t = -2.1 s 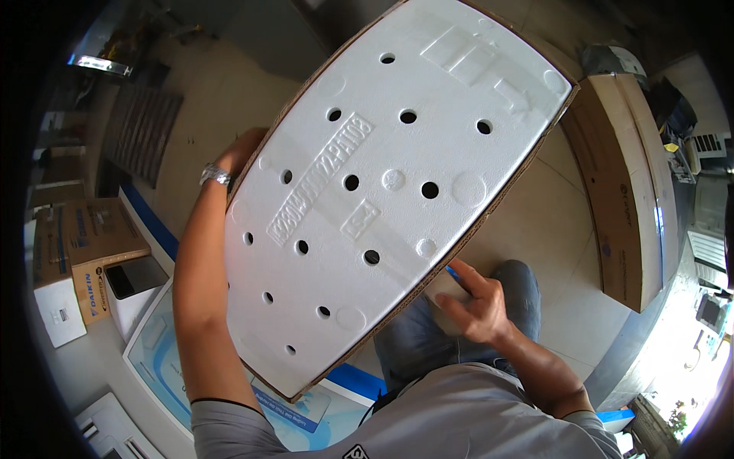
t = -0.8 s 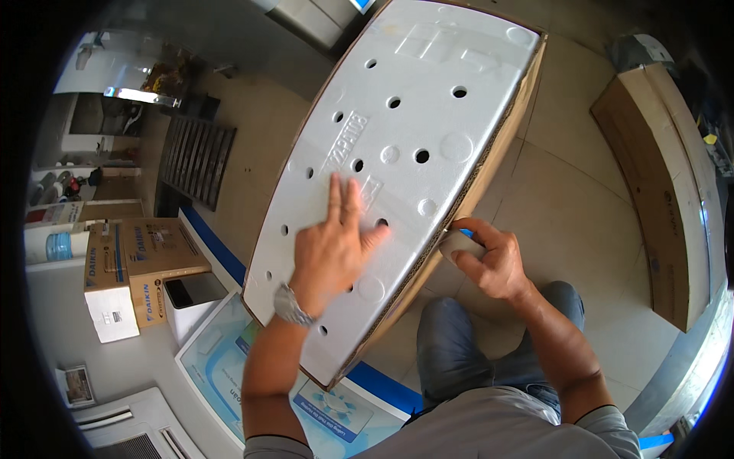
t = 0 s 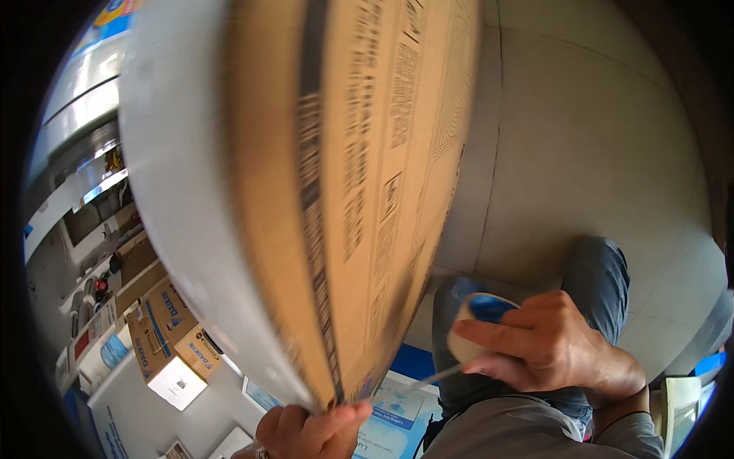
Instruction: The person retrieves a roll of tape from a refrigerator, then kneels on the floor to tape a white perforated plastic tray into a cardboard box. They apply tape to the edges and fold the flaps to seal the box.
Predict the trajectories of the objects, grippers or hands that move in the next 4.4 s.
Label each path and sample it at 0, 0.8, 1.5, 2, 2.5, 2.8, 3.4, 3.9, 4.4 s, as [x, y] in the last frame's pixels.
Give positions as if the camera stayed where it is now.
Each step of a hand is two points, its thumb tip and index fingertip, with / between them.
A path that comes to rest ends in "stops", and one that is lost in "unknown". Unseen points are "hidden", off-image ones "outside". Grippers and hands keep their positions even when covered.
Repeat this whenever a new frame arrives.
large Casper cardboard box with white foam tray: [333, 184] [300, 169] [292, 187] [270, 152] [227, 242] [227, 242] [319, 249] [496, 183] [483, 111]
roll of clear packing tape: [484, 327] [528, 370] [602, 329] [686, 351] [688, 374] [645, 305] [645, 319] [694, 270] outside
left hand: [345, 411]/[344, 397] [296, 403]/[286, 399] [321, 360]/[304, 326] [382, 302]/[350, 255] [428, 276]/[410, 241] [199, 362]/[189, 345] [254, 378]/[267, 374] [318, 348]/[326, 327] [392, 278]/[421, 257]
right hand: [472, 371]/[468, 328] [500, 445]/[478, 438] [620, 329]/[614, 322] [699, 346]/[693, 343] [706, 360]/[699, 358] [664, 300]/[659, 274] [673, 319]/[670, 275] [707, 261]/[713, 236] outside

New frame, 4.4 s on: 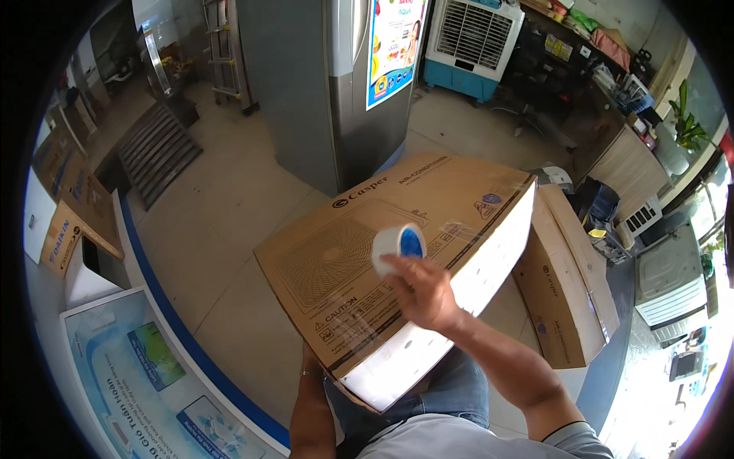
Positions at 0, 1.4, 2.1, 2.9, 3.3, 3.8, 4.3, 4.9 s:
large Casper cardboard box with white foam tray: [401, 270] [410, 249] [425, 219] [416, 210] stops
roll of clear packing tape: [399, 249] hidden [486, 326] [441, 353] [536, 399] [576, 374] [587, 428] [603, 296]
long narrow cardboard box: [568, 281] [568, 281] [568, 281] [568, 281] [568, 281] [560, 282] [540, 328] [549, 343]
left hand: [308, 322]/[326, 326] [347, 315]/[329, 303] [304, 264]/[317, 266] [267, 240]/[261, 231] [499, 287]/[493, 270] [531, 246]/[519, 253] [543, 313]/[536, 320] [603, 289]/[597, 284]
right hand: [402, 277]/[400, 257] [494, 320]/[505, 310] [484, 324]/[491, 315] [445, 348]/[451, 337] [549, 395]/[547, 395] [578, 363]/[576, 375] [580, 416]/[590, 419] [601, 298]/[600, 288]

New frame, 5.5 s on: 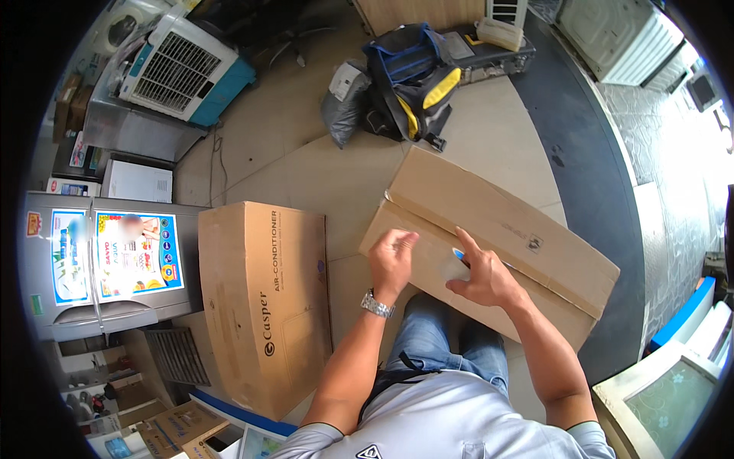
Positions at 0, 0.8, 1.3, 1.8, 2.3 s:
roll of clear packing tape: [459, 266] [445, 227] [447, 234] [439, 232] [439, 235]
long narrow cardboard box: [493, 247] [493, 247] [493, 247] [493, 247] [493, 262]
left hand: [412, 232]/[407, 237] [364, 189]/[360, 196] [386, 202]/[384, 206] [384, 210]/[386, 216] [383, 202]/[386, 220]
right hand: [452, 284]/[463, 229] [432, 232]/[436, 215] [434, 232]/[437, 219] [435, 238]/[438, 223] [434, 243]/[439, 222]

